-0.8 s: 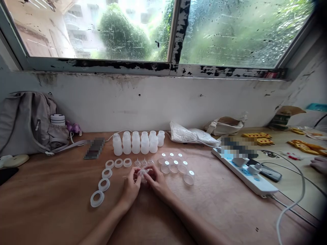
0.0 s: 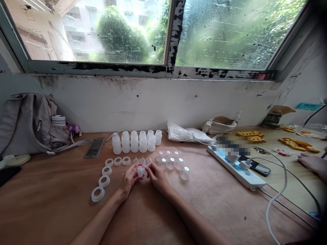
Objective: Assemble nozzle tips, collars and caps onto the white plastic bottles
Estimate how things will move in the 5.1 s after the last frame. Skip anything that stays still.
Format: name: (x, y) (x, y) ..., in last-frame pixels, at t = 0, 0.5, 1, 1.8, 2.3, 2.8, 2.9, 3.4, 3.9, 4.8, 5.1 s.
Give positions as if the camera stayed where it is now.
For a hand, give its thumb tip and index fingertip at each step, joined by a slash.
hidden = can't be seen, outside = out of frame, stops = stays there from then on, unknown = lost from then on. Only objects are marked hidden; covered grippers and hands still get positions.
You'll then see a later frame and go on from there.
white plastic bottle: (143, 144) (143, 144) (143, 144) (146, 172) (145, 168) (145, 175) (145, 179) (141, 174) (146, 180) (141, 189) (141, 193)
white collar with clear nozzle tip: (141, 171) (140, 171) (132, 167) (127, 162) (133, 164) (134, 165) (134, 166) (131, 167) (134, 166) (133, 176) (131, 176)
left hand: (138, 166)/(143, 166) (143, 173)/(144, 167) (134, 169)/(133, 162) (125, 161)/(124, 158) (130, 162)/(131, 162) (132, 164)/(135, 160) (131, 164)/(135, 159) (130, 164)/(135, 159) (131, 163)/(140, 161) (137, 168)/(138, 162) (136, 172)/(137, 165)
right hand: (146, 168)/(148, 174) (149, 167)/(150, 173) (147, 144)/(146, 136) (147, 168)/(149, 160) (145, 174)/(147, 163) (143, 178)/(143, 175) (145, 173)/(141, 181) (141, 180)/(142, 168) (146, 171)/(138, 183) (137, 191)/(137, 181) (138, 191)/(134, 194)

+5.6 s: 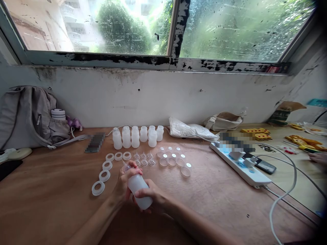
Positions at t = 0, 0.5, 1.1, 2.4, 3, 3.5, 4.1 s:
white plastic bottle: (141, 192) (143, 172) (139, 171) (140, 173) (139, 179) (140, 180) (140, 148)
white collar with clear nozzle tip: (130, 174) (144, 156) (146, 157) (153, 168) (154, 176) (154, 175) (149, 139)
clear dome cap: (186, 170) (186, 170) (187, 170) (158, 167) (158, 174) (159, 174) (152, 135)
left hand: (138, 170)/(136, 171) (145, 166)/(148, 164) (141, 165)/(139, 161) (144, 171)/(144, 167) (140, 168)/(143, 172) (137, 171)/(143, 172) (127, 157)/(126, 152)
right hand: (136, 193)/(134, 195) (146, 166)/(139, 174) (186, 166)/(186, 164) (161, 156)/(158, 167) (162, 163)/(157, 172) (161, 163)/(157, 172) (147, 138)/(148, 132)

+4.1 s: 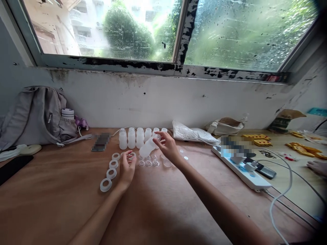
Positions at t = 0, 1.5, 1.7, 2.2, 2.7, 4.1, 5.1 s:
white plastic bottle: (148, 148) (149, 140) stops
white collar with clear nozzle tip: (155, 140) (149, 132) stops
white screw collar: hidden (140, 163) (145, 165) (148, 166) (149, 168) (149, 168) (149, 171)
clear nozzle tip: (155, 163) (156, 163) (155, 162) (153, 166) (152, 167) (149, 167) (149, 169)
clear dome cap: (158, 137) (149, 130) stops
left hand: (134, 157)/(132, 152) (144, 165)/(142, 158) (149, 170)/(147, 156) (152, 172)/(150, 161) (153, 174)/(150, 163) (148, 171)/(150, 164) (148, 168)/(149, 169)
right hand: (154, 139)/(154, 134) (158, 164)/(156, 160) (156, 164)/(155, 159) (154, 170)/(150, 163) (156, 175)/(151, 161) (152, 170)/(149, 166) (151, 168)/(149, 170)

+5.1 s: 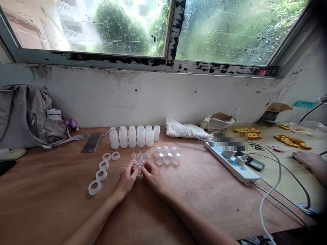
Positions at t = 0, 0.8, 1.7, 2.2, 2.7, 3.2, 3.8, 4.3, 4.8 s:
white screw collar: (139, 169) (139, 170) (140, 167) (140, 167) (139, 168) (139, 166) (137, 167) (136, 171) (132, 166)
clear nozzle tip: (139, 168) (139, 169) (140, 166) (140, 166) (139, 167) (139, 166) (139, 165) (137, 168) (133, 165)
left hand: (138, 167)/(140, 168) (139, 166)/(139, 169) (139, 170)/(141, 164) (138, 170)/(140, 164) (138, 169)/(139, 166) (139, 167)/(139, 164) (137, 164)/(137, 160) (139, 170)/(141, 165) (135, 166)/(135, 161)
right hand: (142, 167)/(140, 169) (141, 166)/(140, 169) (144, 169)/(142, 165) (142, 169)/(141, 165) (142, 168)/(140, 166) (142, 166)/(141, 165) (144, 162)/(143, 164) (141, 163)/(140, 166) (152, 138)/(152, 136)

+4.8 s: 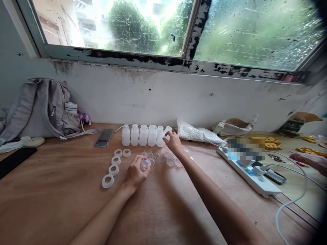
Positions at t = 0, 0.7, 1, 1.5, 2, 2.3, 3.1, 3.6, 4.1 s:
white plastic bottle: (160, 138) (156, 166) (152, 168) (152, 163) (154, 169) (154, 172) (152, 178) (152, 182) (147, 177)
white screw collar: (145, 165) (139, 157) (141, 157) (142, 158) (143, 158) (143, 157) (140, 166) (141, 169) (140, 169)
clear nozzle tip: (145, 163) (139, 157) (141, 157) (140, 155) (139, 153) (140, 152) (136, 161) (136, 162) hidden
left hand: (148, 165)/(148, 160) (136, 154)/(140, 155) (137, 156)/(140, 155) (141, 155)/(142, 154) (142, 155)/(145, 153) (141, 155)/(146, 151) (145, 158)/(143, 152) (146, 163)/(145, 156) (148, 161)/(145, 156)
right hand: (164, 138)/(164, 136) (157, 162)/(161, 152) (148, 173)/(153, 159) (152, 168)/(154, 160) (152, 168)/(152, 165) (156, 161)/(148, 170) (152, 165)/(143, 176) (149, 178)/(143, 179) (145, 184)/(147, 172)

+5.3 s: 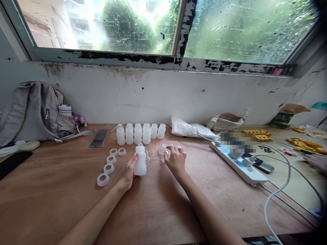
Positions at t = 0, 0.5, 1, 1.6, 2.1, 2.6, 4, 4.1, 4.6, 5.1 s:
white plastic bottle: (140, 163) (143, 168) (148, 174) (149, 174) (147, 169) (142, 165) (150, 170) (150, 168) (140, 154) (146, 158)
white screw collar: (140, 149) (148, 154) (155, 162) (157, 161) (156, 158) (155, 167) (162, 167) (163, 166) (153, 148) (156, 149)
clear nozzle tip: (140, 144) (150, 149) (158, 156) (160, 156) (159, 155) (160, 168) (167, 166) (167, 164) (158, 146) (160, 145)
clear dome cap: (165, 156) (164, 149) (164, 151) (161, 155) (160, 154) (162, 168) (168, 166) (169, 165) (160, 145) (161, 144)
left hand: (138, 154)/(143, 154) (144, 158)/(149, 162) (152, 164)/(154, 169) (153, 165)/(155, 171) (147, 160)/(148, 158) (141, 158)/(141, 157) (149, 172)/(147, 163) (149, 170)/(148, 160) (135, 156)/(133, 149) (149, 166)/(142, 155)
right hand: (167, 152)/(167, 149) (171, 145)/(171, 142) (167, 146)/(165, 145) (161, 150)/(160, 149) (162, 151)/(160, 149) (163, 148)/(154, 158) (166, 150)/(166, 155) (168, 148)/(168, 154) (168, 148)/(164, 150) (156, 155)/(155, 151)

